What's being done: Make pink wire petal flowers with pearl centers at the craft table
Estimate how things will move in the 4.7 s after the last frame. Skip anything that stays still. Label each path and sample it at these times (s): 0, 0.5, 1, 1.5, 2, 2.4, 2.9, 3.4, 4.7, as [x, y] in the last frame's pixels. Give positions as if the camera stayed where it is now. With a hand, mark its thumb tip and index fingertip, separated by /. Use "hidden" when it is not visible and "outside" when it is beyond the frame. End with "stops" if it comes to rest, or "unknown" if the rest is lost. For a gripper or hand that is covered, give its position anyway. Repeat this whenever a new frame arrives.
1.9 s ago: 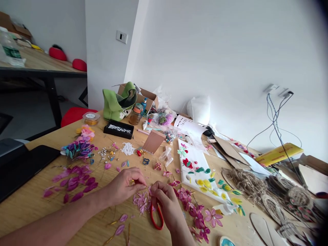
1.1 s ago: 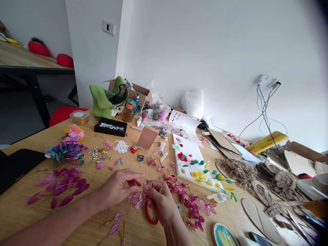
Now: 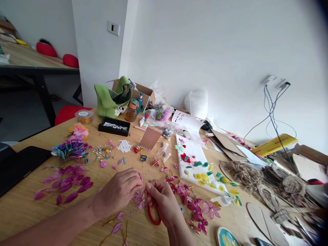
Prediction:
left hand: [140, 182]/[141, 190] [140, 183]/[142, 188] [140, 182]/[141, 188] [140, 183]/[145, 186] [140, 184]/[143, 191] [139, 184]/[141, 190] [135, 167]/[135, 172] [140, 180]/[141, 185] [140, 179]/[141, 185]
right hand: [147, 182]/[147, 194] [151, 178]/[146, 189] [148, 180]/[147, 189] [146, 180]/[147, 189] [144, 182]/[145, 191] [145, 182]/[146, 191] [150, 179]/[150, 189] [152, 177]/[147, 185] [147, 184]/[143, 187]

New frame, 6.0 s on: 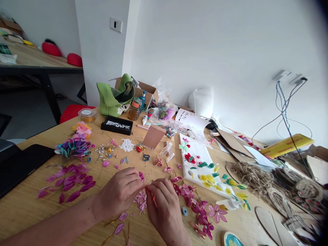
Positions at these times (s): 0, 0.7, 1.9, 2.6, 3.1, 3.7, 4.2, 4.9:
left hand: [142, 186]/[145, 193] [144, 186]/[147, 189] [141, 188]/[140, 199] [150, 184]/[146, 187] [148, 185]/[146, 187] [145, 183]/[145, 187] [143, 182]/[144, 187] [139, 174]/[143, 173]
right hand: [149, 192]/[143, 191] [148, 191]/[144, 194] [147, 192]/[145, 199] [152, 189]/[146, 186] [151, 187]/[148, 176] [150, 188]/[145, 187] [150, 189]/[145, 185] [141, 214]/[144, 227]

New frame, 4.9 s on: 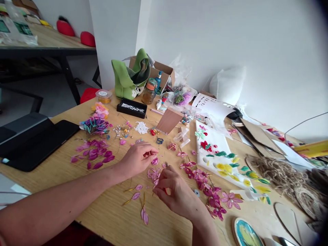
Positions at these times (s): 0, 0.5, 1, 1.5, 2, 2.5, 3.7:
left hand: [155, 155]/[159, 154] [152, 152]/[156, 150] [152, 146]/[154, 144] [160, 164]/[163, 164] [159, 162]/[162, 167] [159, 162]/[163, 167] [159, 162]/[160, 169]
right hand: [156, 189]/[158, 199] [138, 187]/[136, 190] [145, 186]/[144, 188] [163, 166]/[164, 168] [170, 165]/[168, 162] [165, 170]/[161, 167] [163, 171]/[159, 170]

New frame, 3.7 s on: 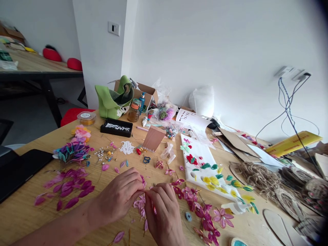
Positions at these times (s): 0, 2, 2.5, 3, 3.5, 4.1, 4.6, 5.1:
small pink petal on thin wire: [145, 191] hidden hidden [151, 209] outside hidden hidden hidden
left hand: [142, 188]/[144, 196] [145, 184]/[139, 196] [145, 186]/[139, 197] [150, 212]/[148, 216] outside outside/[125, 234] [107, 240]/[118, 235] [105, 238]/[117, 233]

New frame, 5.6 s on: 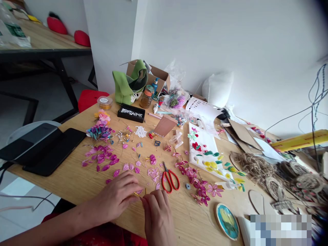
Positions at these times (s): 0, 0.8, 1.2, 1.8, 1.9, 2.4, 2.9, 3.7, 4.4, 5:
left hand: [137, 194]/[144, 192] [131, 199]/[140, 196] [131, 197]/[139, 199] [132, 194]/[138, 199] [132, 195]/[138, 199] [133, 195]/[136, 200] [133, 196]/[138, 201] [131, 199]/[136, 206] [133, 197]/[137, 201] [139, 198]/[133, 201]
right hand: [147, 199]/[141, 204] [146, 201]/[141, 193] [145, 202]/[137, 197] [142, 200]/[137, 203] [142, 199]/[137, 204] [142, 201]/[137, 200] [143, 201]/[138, 205] [144, 201]/[138, 212] [144, 199]/[138, 207] [144, 200]/[136, 196]

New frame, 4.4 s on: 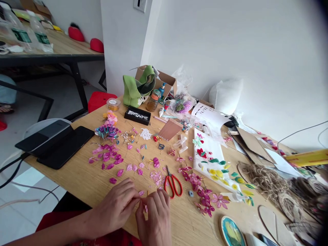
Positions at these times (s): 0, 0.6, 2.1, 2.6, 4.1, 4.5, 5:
small pink petal on thin wire: [141, 199] [139, 198] [138, 198] [138, 200] [137, 204] [137, 206] [140, 199]
left hand: [136, 197]/[139, 202] [142, 199]/[136, 202] [134, 199]/[139, 201] [135, 199]/[136, 203] [130, 203]/[133, 212] [131, 208]/[134, 215] [135, 199]/[139, 206]
right hand: [146, 200]/[140, 208] [146, 202]/[139, 197] [143, 200]/[138, 204] [142, 202]/[138, 211] [142, 207]/[136, 215] [142, 207]/[138, 216] [145, 202]/[140, 207]

